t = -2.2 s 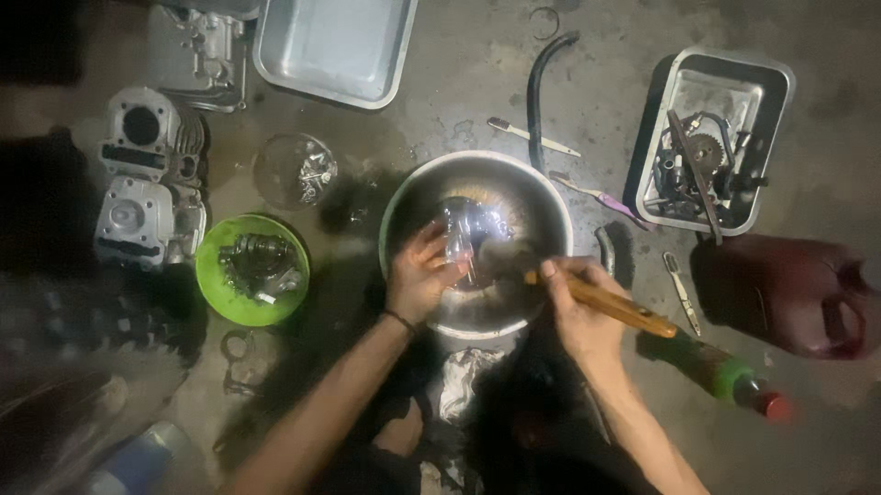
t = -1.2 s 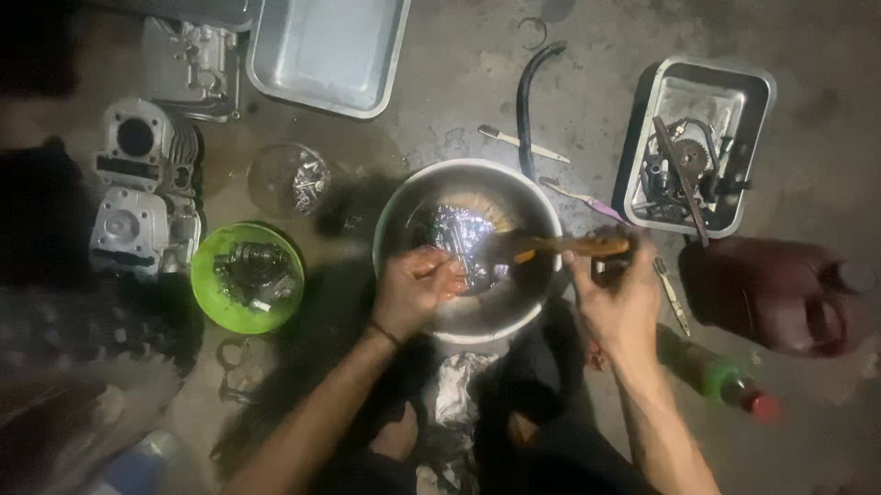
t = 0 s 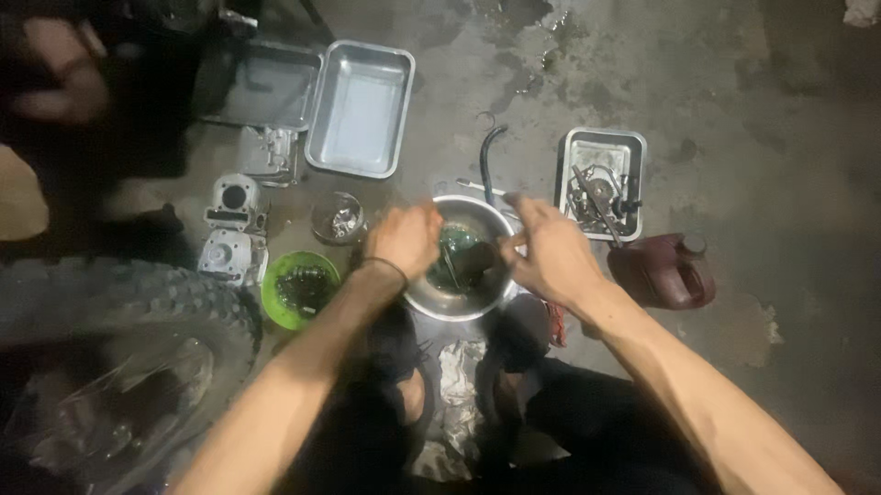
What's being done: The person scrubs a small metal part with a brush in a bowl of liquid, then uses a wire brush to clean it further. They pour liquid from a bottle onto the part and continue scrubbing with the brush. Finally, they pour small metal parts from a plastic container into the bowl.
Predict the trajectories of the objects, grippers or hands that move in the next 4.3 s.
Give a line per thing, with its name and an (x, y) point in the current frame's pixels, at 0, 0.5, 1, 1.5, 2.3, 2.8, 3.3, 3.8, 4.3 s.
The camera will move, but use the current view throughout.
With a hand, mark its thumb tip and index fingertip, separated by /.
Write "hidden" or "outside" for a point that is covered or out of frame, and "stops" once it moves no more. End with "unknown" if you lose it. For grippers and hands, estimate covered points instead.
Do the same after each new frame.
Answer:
wooden-handled paintbrush: (498, 252) (498, 252) (498, 252) (541, 255) (542, 240) (542, 240) (542, 240) (542, 240) (537, 259)
long metal bolts: hidden (469, 254) (642, 210) hidden hidden hidden hidden hidden hidden
long metal bolts: (452, 269) (452, 269) (452, 269) (471, 273) (507, 281) (472, 271) (467, 269) (465, 271) (467, 263)
left hand: (441, 230)/(437, 239) (455, 256)/(456, 241) (435, 276)/(440, 275) (458, 270)/(447, 282) (494, 295)/(490, 280) (470, 276)/(476, 275) (468, 269)/(470, 264) (467, 284)/(450, 245) (476, 283)/(482, 291)
right hand: (504, 251)/(511, 218) (478, 271)/(483, 272) (644, 205)/(654, 204) (549, 256)/(556, 242) (506, 274)/(511, 279) (486, 311)/(468, 297) (491, 315)/(464, 299) (614, 252)/(638, 243) (526, 260)/(539, 249)

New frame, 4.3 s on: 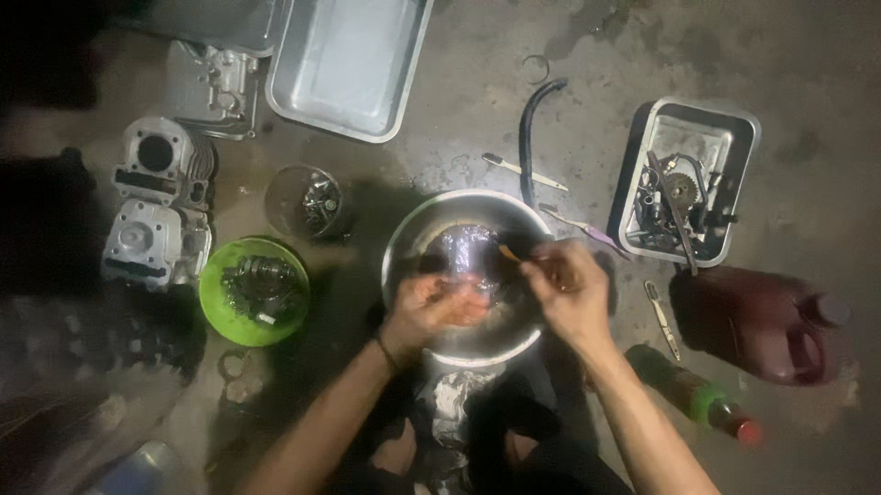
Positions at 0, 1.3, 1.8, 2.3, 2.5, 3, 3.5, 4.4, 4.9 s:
wooden-handled paintbrush: (534, 265) (545, 296) (542, 296) (530, 253) stops
red-handled wire brush: (580, 316) (580, 316) (580, 316) (580, 316) (589, 315) (630, 288) (594, 311) (628, 281) (629, 276)
long metal bolts: (463, 268) (466, 312) (466, 314) (465, 310) (475, 308) (482, 316) (494, 350) (470, 323) (488, 317)
left hand: (472, 289)/(478, 298) (455, 283)/(462, 275) (465, 289)/(453, 276) (465, 274)/(472, 274) (482, 294)/(491, 281) (495, 316)/(501, 303) (497, 324)/(504, 307) (487, 323)/(489, 304) (511, 334)/(507, 320)
right hand: (523, 266)/(536, 255) (504, 283)/(513, 284) (500, 288)/(510, 282) (599, 305)/(608, 307) (589, 354)/(594, 371) (613, 324)/(614, 323) (597, 264)/(593, 289) (591, 266)/(603, 283) (596, 271)/(603, 286)

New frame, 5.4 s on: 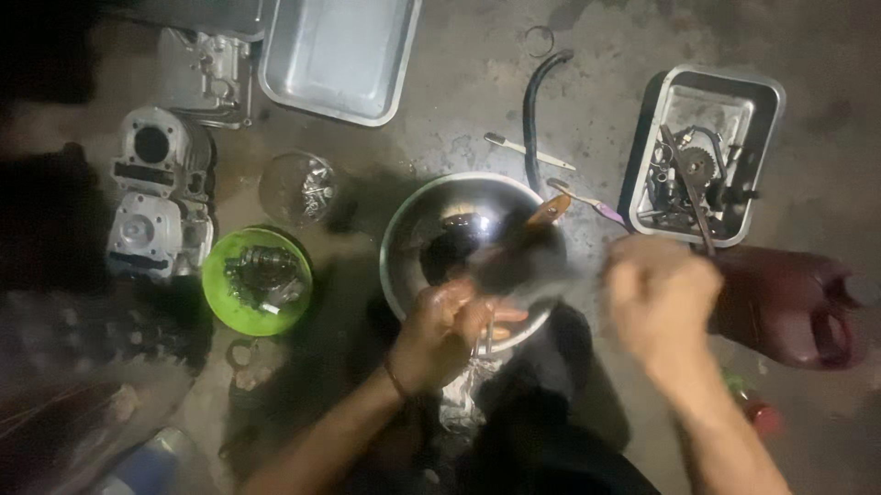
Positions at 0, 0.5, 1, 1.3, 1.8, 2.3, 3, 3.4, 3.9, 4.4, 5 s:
red-handled wire brush: (585, 283) (616, 270) (647, 247) (633, 260) (645, 328) (674, 261) (662, 242) hidden (635, 291) (619, 285) (641, 242)
long metal bolts: (485, 330) (486, 288) (497, 302) (497, 306) (506, 317) (516, 328) (507, 327) (496, 344) (500, 362) (496, 358) (509, 306)
left hand: (493, 300)/(518, 300) (487, 298)/(494, 297) (500, 314)/(518, 306) (499, 315)/(512, 318) (500, 333)/(514, 314) (500, 329)/(511, 321) (499, 339)/(510, 339) (506, 325)/(482, 346) (498, 333)/(485, 352) (490, 347)/(478, 335) (510, 312)/(525, 322)
right hand: (629, 255)/(617, 276) (640, 247)/(646, 268) (679, 231)/(688, 270) (662, 240)/(676, 271) (608, 269)/(611, 278) (666, 234)/(688, 264) (669, 224)/(692, 248) (640, 239)/(648, 266) (602, 258)/(637, 291) (624, 256)/(646, 284) (671, 233)/(687, 262)

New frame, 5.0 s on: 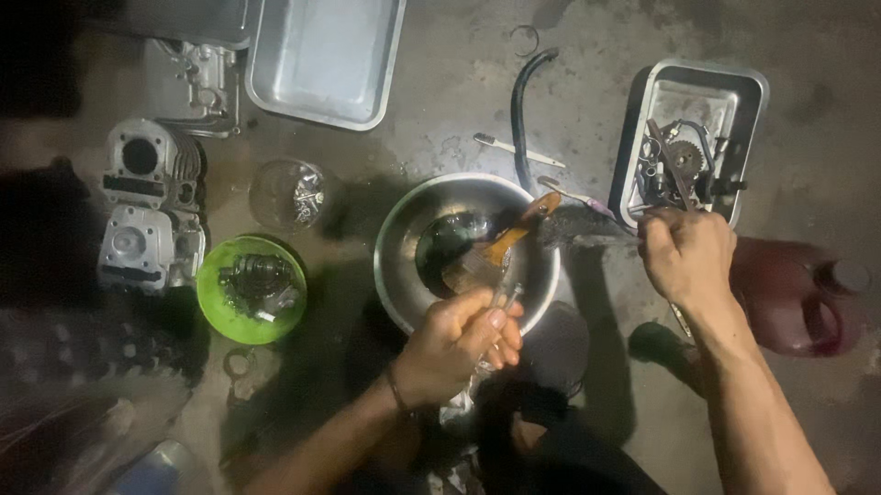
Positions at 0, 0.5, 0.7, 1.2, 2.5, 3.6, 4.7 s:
red-handled wire brush: (619, 237) (616, 303) (606, 271) (581, 243) (640, 267) (616, 276) (582, 282)
long metal bolts: (501, 305) (488, 356) (465, 338) (478, 314) (474, 293) (472, 300) (463, 293)
left hand: (502, 311)/(518, 320) (497, 312)/(507, 321) (486, 304)/(499, 303) (482, 292)/(502, 291) (471, 308)/(498, 305) (471, 300)/(482, 328) (462, 300)/(476, 317)
right hand: (658, 226)/(675, 254) (609, 278)/(605, 297) (616, 266)/(615, 287) (641, 242)/(653, 269) (620, 252)/(629, 283) (618, 263)/(618, 283) (612, 263)/(608, 277)

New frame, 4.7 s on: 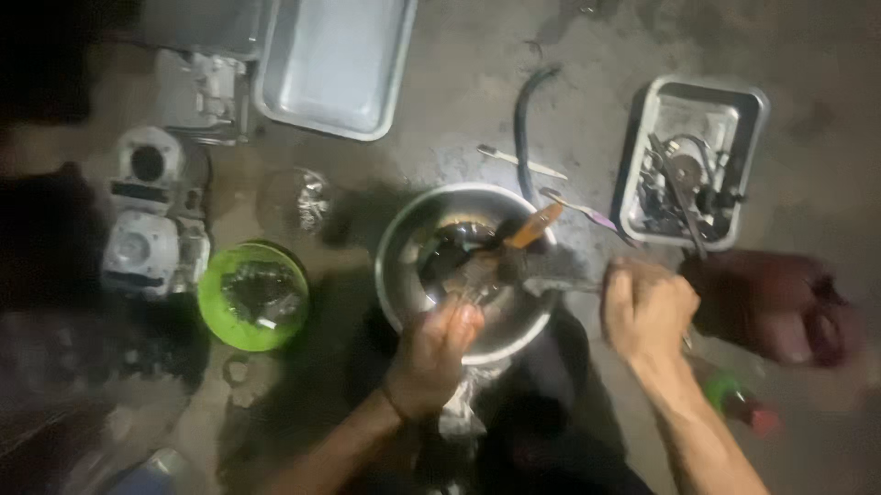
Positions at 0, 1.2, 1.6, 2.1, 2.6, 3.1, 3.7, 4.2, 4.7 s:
red-handled wire brush: (585, 286) (606, 271) (569, 282) stops
green bottle with red cap: (719, 389) (719, 389) (681, 372) (733, 259) (721, 383) (714, 392) (706, 407) (712, 386) (712, 388)
long metal bolts: (465, 302) (473, 302) (469, 309) (480, 284) (500, 300) (498, 296) (484, 308) (489, 320) (487, 319)
left hand: (464, 310)/(477, 326) (480, 307)/(498, 305) (473, 294)/(497, 294) (488, 292)/(503, 291) (506, 309)/(513, 288) (503, 308)/(507, 292) (494, 302)/(501, 312) (500, 315)/(503, 311) (496, 310)/(503, 303)
right hand: (613, 275)/(609, 290) (628, 289)/(613, 325) (678, 396)/(683, 364) outside/(749, 211) (799, 367)/(754, 378) (776, 396)/(737, 377) (765, 392)/(759, 371) (724, 410)/(750, 369) (806, 380)/(761, 363)

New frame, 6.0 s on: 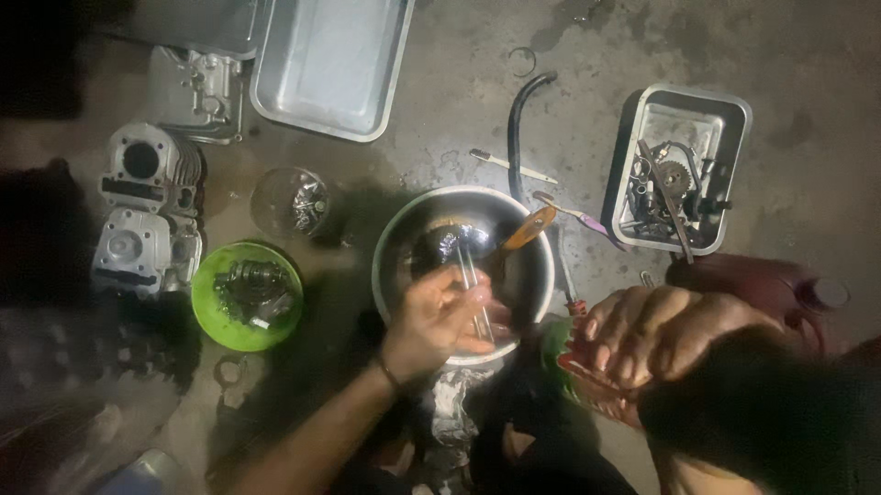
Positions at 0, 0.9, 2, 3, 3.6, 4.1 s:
wooden-handled paintbrush: (512, 242) (512, 242) (512, 242) (531, 265) stops
green bottle with red cap: (681, 382) (685, 359) (663, 358) stops
clear plastic container of small parts: (290, 203) (290, 203) (290, 203) (290, 203) (290, 204) (345, 204)
long metal bolts: (474, 292) (465, 290) (672, 187) hidden hidden hidden
left hand: (486, 298)/(491, 288) (475, 301)/(477, 295) (470, 298)/(475, 285) (480, 327)/(465, 331) (291, 205)/(242, 196) (300, 226)/(301, 190)
right hand: (780, 381)/(669, 377) (648, 350)/(652, 344) (659, 186)/(689, 196) (533, 274)/(539, 269) (528, 292)/(528, 287) (516, 290)/(525, 306)

